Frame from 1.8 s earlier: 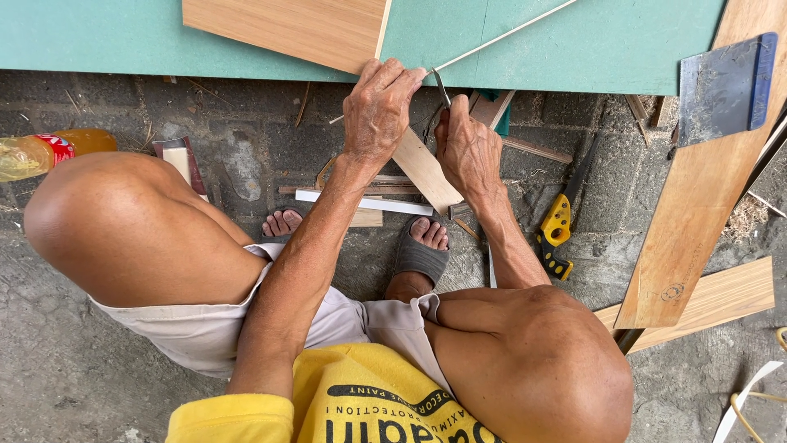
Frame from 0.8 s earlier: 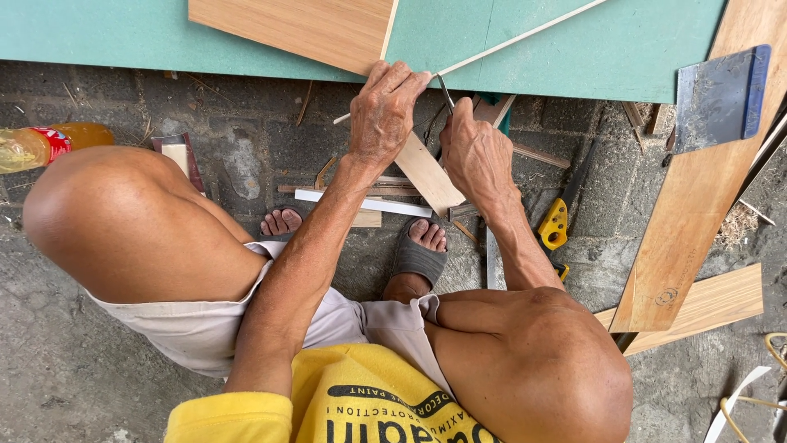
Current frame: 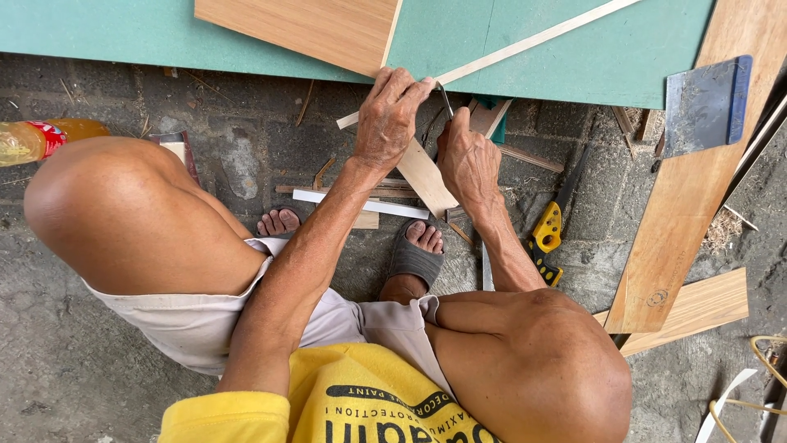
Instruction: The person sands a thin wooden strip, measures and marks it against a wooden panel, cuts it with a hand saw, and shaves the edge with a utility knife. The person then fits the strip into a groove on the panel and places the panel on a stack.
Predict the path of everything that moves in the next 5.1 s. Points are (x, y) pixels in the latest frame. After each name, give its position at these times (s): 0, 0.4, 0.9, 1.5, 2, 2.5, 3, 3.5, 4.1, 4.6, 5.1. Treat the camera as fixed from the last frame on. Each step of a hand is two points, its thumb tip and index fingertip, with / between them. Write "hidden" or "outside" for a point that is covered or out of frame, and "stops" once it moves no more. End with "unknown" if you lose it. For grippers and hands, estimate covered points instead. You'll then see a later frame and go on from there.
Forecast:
short thin wooden strip: (384, 103) (384, 104) (384, 106) (386, 106) (378, 141) (394, 141) (397, 138) (394, 154) (416, 117) (375, 132) (346, 153)
long thin wooden strip: (535, 39) (532, 44) (520, 43) (516, 46) (551, 73) (559, 81) (545, 110) stops
red utility knife: (450, 112) (450, 109) (450, 103) (459, 111) (492, 130) (512, 130) (564, 81) stops
wooden sanding block: (424, 176) (424, 176) (424, 176) (424, 176) (424, 176) (424, 176) (424, 176) (424, 176) (424, 176) (415, 174) (518, 184)
left hand: (425, 85)/(430, 77) (424, 87)/(428, 74) (429, 82)/(424, 88) (430, 84)/(425, 89) (423, 128)/(418, 123) (409, 137)/(409, 128) (401, 142)/(410, 107) (413, 134)/(411, 102) (416, 118)/(424, 89) (362, 134)/(367, 135) (358, 156)/(345, 171)
right hand: (446, 133)/(457, 132) (447, 126)/(457, 126) (457, 123)/(464, 127) (467, 127)/(469, 140) (470, 99)/(469, 110) (497, 102)/(498, 110) (553, 86)/(566, 72) (562, 149)/(573, 146) (645, 189)/(639, 189) (420, 206)/(436, 185) (496, 220)/(534, 170)

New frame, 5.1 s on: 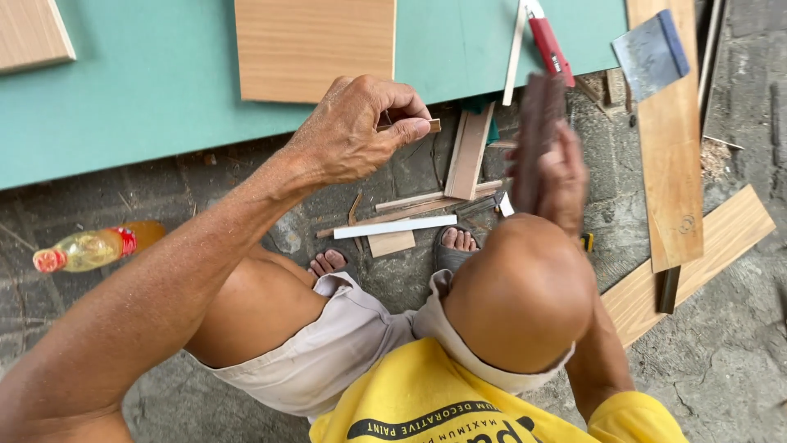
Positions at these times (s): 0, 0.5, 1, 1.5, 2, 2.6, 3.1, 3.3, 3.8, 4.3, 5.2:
wood-grain panel: (315, 43) (315, 43) (315, 43) (315, 43) (315, 43) (315, 43) (320, 83) (341, 84) (350, 83) stops
short thin wooden strip: (418, 126) (485, 120) (475, 108) (406, 2) (317, 100) (351, 195) (390, 190) (381, 185) (383, 132) (367, 118) (361, 112)
wooden sanding block: (536, 144) (521, 163) (515, 156) (538, 158) (401, 233) stops
left hand: (428, 124)/(420, 141) (485, 118)/(499, 117) (479, 92)/(485, 103) (411, 19)/(417, 19) (299, 32)/(292, 3) (334, 145)/(332, 133) (265, 106)/(253, 81) (288, 124)/(278, 100) (300, 144)/(281, 114) (322, 143)/(315, 140) (330, 140)/(316, 125)
right hand: (533, 167)/(549, 119) (534, 204)/(541, 131) (530, 198)/(527, 124) (544, 187)/(545, 134) (427, 211)/(419, 186) (346, 195)/(346, 184) (387, 171)/(383, 175) (391, 167)/(396, 168) (421, 119)/(426, 118) (403, 114)/(414, 112) (406, 113)/(411, 99)

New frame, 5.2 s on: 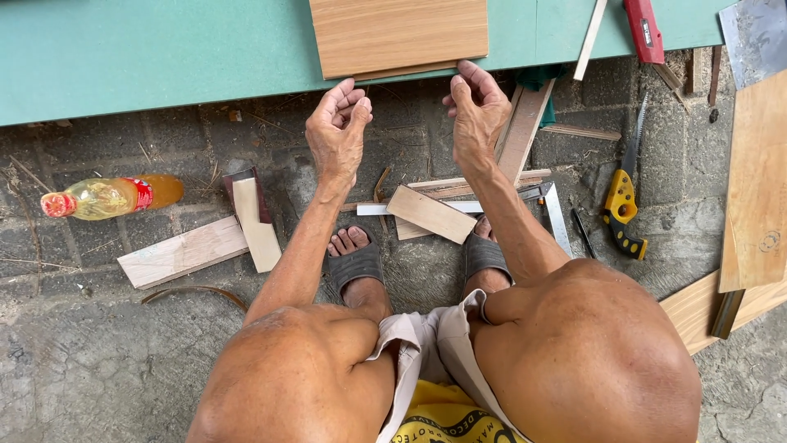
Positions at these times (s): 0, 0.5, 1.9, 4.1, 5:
wood-grain panel: (400, 30) (400, 30) hidden (365, 25) outside
short thin wooden strip: (406, 71) (404, 73) hidden (320, 60) outside
left hand: (367, 100)/(352, 81) (345, 91)/(326, 70) (345, 56)/(328, 59) unknown
right hand: (457, 77)/(464, 61) (465, 66)/(483, 52) (473, 31)/(498, 32) (412, 89)/(421, 73) (483, 10)/outside

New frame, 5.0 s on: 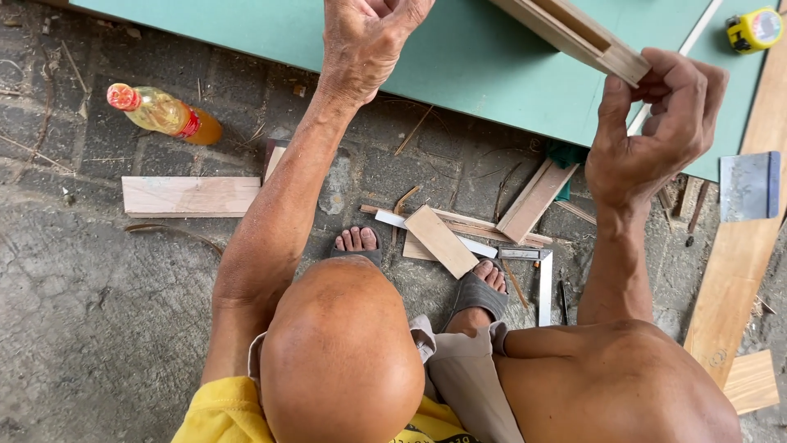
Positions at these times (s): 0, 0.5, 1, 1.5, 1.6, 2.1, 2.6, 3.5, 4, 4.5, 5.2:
wood-grain panel: (572, 27) (521, 77) (547, 93) (555, 91) (558, 89) (565, 90) (578, 93) (539, 85) (402, 55) (424, 57) outside
short thin wooden strip: (572, 25) (505, 143) (540, 164) (552, 153) (556, 150) (574, 153) (589, 142) (760, 247) (666, 231) (595, 226) (564, 214)
left hand: outside/(384, 29) (443, 83)/(444, 74) (475, 125)/(470, 114) (486, 114)/(481, 108) (489, 112)/(482, 108) (500, 119)/(489, 111) (512, 108)/(503, 104) (475, 133)/(466, 113) (347, 139)/(343, 107) (360, 132)/(357, 99) outside
right hand: (618, 66)/(642, 58) (578, 161)/(593, 153) (504, 161)/(508, 165) (511, 151)/(512, 145) (518, 148)/(518, 143) (535, 141)/(541, 143) (542, 140)/(543, 143) (774, 247)/(768, 251) (668, 235)/(662, 234) (594, 227)/(596, 229) (566, 208)/(574, 204)

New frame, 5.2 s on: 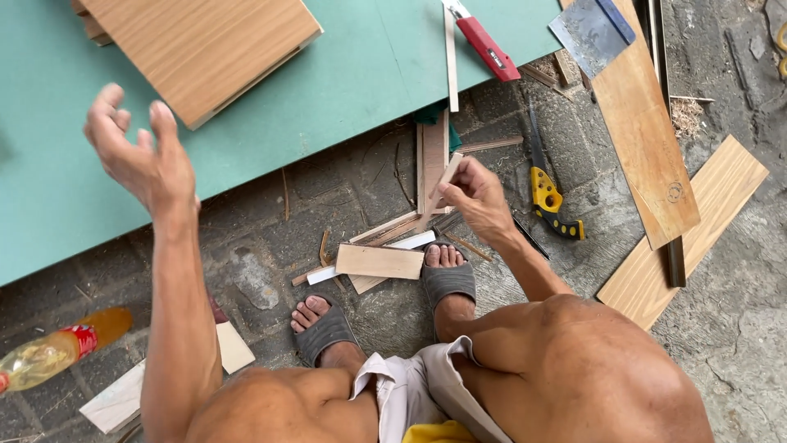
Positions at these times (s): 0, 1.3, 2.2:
wood-grain panel: (203, 39) outside outside
short thin wooden strip: (440, 190) outside (300, 126)
left hand: (171, 103)/(132, 87) outside (276, 143)/(284, 149)
right hand: (437, 184)/(442, 175) outside (504, 39)/(522, 27)

